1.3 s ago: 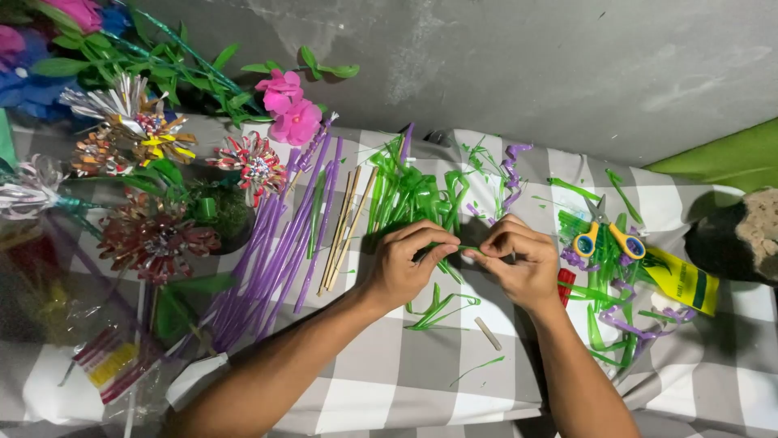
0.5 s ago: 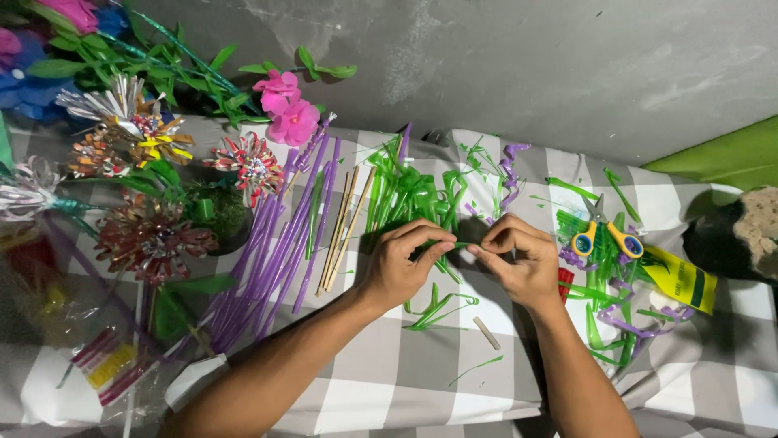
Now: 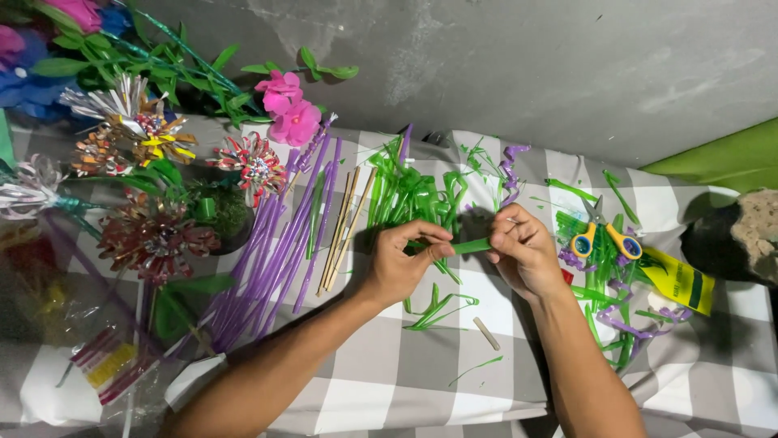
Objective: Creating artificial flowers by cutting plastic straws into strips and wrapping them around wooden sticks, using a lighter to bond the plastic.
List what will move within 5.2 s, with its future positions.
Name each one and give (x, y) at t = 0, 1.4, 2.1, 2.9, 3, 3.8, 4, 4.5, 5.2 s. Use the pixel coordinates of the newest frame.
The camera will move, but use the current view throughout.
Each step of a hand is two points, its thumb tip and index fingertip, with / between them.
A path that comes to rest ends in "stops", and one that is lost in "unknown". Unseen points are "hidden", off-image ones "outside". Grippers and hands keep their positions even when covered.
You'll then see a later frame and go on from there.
green plastic strip: (469, 247) (472, 235) (467, 222) (479, 231) (493, 225) (488, 226) (488, 226) hidden hidden
left hand: (454, 245)/(450, 236) (458, 253)/(458, 244) (450, 241)/(449, 232) (450, 240)/(454, 227) (436, 236)/(448, 234) (445, 263)/(446, 270) (446, 263)/(448, 268) (383, 197)/(373, 194) (372, 203)/(365, 203)
right hand: (492, 238)/(498, 218) (482, 226)/(486, 229) (468, 233)/(486, 205) (507, 213)/(501, 208) (526, 205)/(519, 198) (453, 300)/(451, 293) (461, 285)/(456, 284) (472, 230)/(469, 217) (472, 231)/(470, 222)

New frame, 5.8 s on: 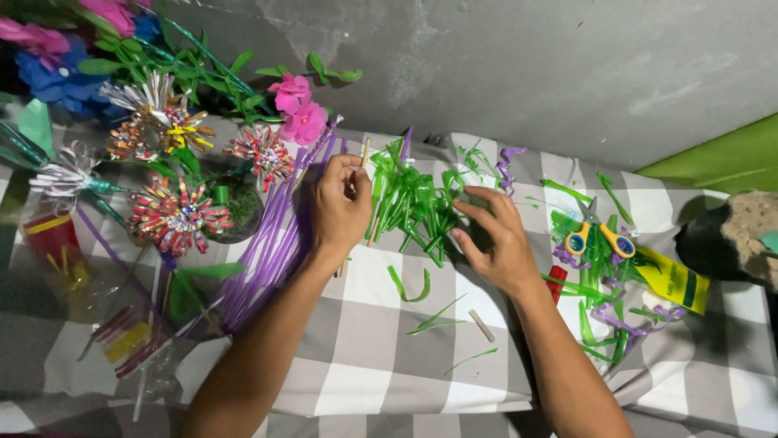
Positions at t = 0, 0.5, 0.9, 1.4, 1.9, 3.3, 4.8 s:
pile of green plastic strips: (416, 202) (403, 191) (444, 223) (477, 218) (477, 218) (488, 219) (488, 222)
short purple straw: (406, 144) (406, 144) (406, 144) (406, 144) (411, 134) (407, 166) (407, 166)
right hand: (453, 227)/(453, 203) (385, 219)/(396, 204) (425, 219)/(434, 220) (393, 193)/(418, 167) (409, 197)/(426, 187) (432, 235)/(428, 219) (381, 198)/(399, 191)

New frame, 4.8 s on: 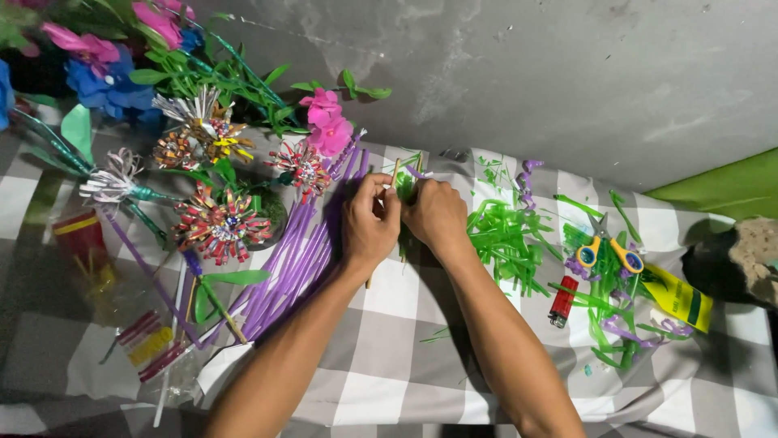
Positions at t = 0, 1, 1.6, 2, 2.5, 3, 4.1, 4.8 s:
wooden stick: (389, 190) (389, 190) (393, 192) (386, 224) (396, 230) hidden (351, 226) (351, 226)
wooden stick: hidden hidden hidden (366, 281) (366, 281) (381, 241) (453, 230) (458, 238)
small white plastic piece: hidden hidden hidden (440, 243) (447, 238) (471, 223) (481, 225) (474, 231)
left hand: (389, 193)/(393, 187) (389, 193)/(393, 188) (389, 194)/(395, 190) (386, 189)/(396, 186) (396, 197)/(411, 199) (385, 225)/(375, 206) (445, 233)/(463, 230) (444, 239)/(465, 235)
right hand: (401, 211)/(418, 204) (410, 248)/(415, 238) (415, 249)/(420, 241) (435, 251)/(439, 245) (445, 240)/(439, 233) (471, 217)/(466, 215) (484, 225)/(482, 224) (481, 228)/(475, 227)

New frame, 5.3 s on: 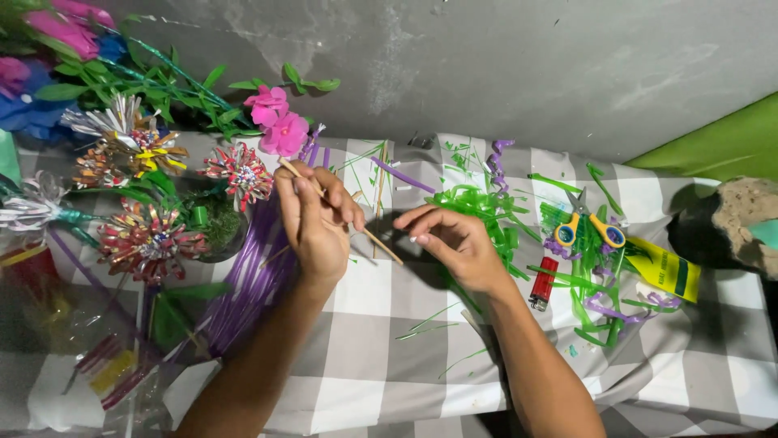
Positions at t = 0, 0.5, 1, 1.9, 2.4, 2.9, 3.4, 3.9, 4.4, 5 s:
wooden stick: (342, 212) (371, 198) (399, 216) (430, 239) (431, 239) (428, 239) (426, 238) (428, 236) (428, 235) (425, 229)
small white plastic piece: (412, 240) (447, 212) (474, 223) (459, 226) (454, 225) (449, 226) (447, 227) (450, 222) stops
left hand: (297, 179)/(311, 172) (308, 192)/(324, 189) (319, 175)/(379, 181) (421, 243)/(438, 234) (421, 243)/(436, 237) (416, 242)/(434, 236) (420, 242)/(436, 237) (421, 240)/(437, 232) (419, 238)/(436, 231) (420, 233)/(436, 225)
right hand: (416, 232)/(412, 240) (452, 210)/(446, 207) (477, 228)/(477, 224) (462, 227)/(461, 223) (455, 228)/(453, 222) (452, 227)/(448, 222) (449, 225)/(445, 220) (450, 221)/(446, 215) (450, 220)/(444, 216) (450, 221)/(453, 219)

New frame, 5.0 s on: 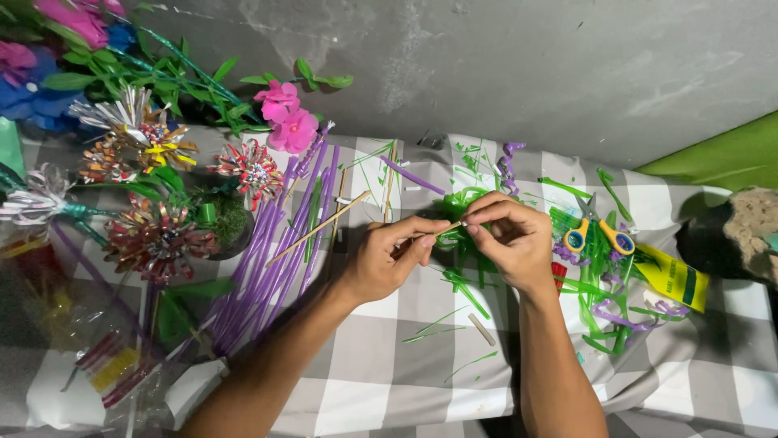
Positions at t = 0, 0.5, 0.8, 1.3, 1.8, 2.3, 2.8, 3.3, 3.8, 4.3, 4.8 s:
wooden stick: (438, 232) (438, 233) (438, 234) (438, 232) (438, 231) (436, 227) (434, 227) (433, 227) (433, 227) (400, 231) (393, 239)
small white plastic piece: (463, 224) (461, 225) (460, 226) (458, 223) (460, 221) (458, 218) (454, 215) (455, 215) (455, 215) (445, 230) (437, 233)
right hand: (461, 224)/(464, 222) (458, 225)/(464, 222) (458, 226)/(462, 224) (459, 226)/(464, 222) (459, 224)/(468, 219) (459, 217)/(465, 212) (458, 215)/(464, 210) (459, 215)/(464, 211) (457, 214)/(463, 211) (447, 230)/(451, 227) (442, 231)/(439, 233)

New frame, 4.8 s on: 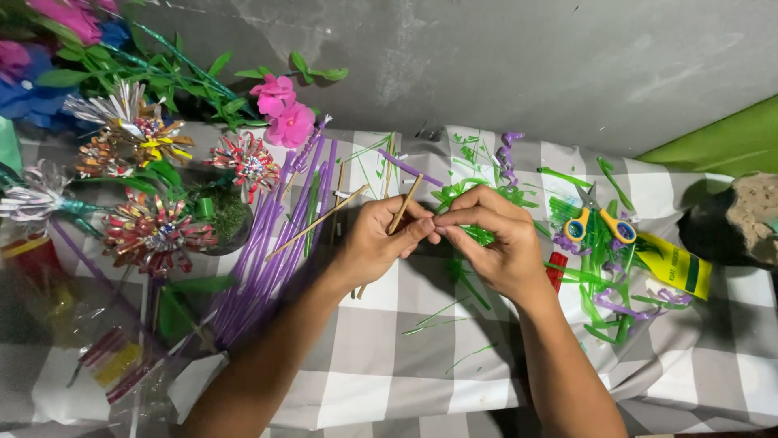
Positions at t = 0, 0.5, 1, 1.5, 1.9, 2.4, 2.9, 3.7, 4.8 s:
yellow-handled scissors: (596, 217) (596, 217) (585, 218) (590, 228) (586, 243) (620, 250) (445, 280) stops
small white plastic piece: (434, 224) (417, 205) (419, 208) (418, 209) (419, 210) (421, 210) (427, 218) (427, 221) (427, 225)
left hand: (431, 221)/(434, 222) (412, 203)/(421, 198) (414, 204)/(420, 208) (414, 206)/(419, 204) (414, 207)/(419, 207) (415, 206)/(421, 206) (421, 213)/(426, 209) stops
right hand: (439, 221)/(436, 223) (562, 212)/(564, 210) (582, 235)/(608, 223) (599, 246)/(609, 232) (602, 261)/(602, 248) (621, 264)/(655, 241) (465, 309)/(458, 289) (464, 308)/(461, 298) (463, 311)/(463, 302)

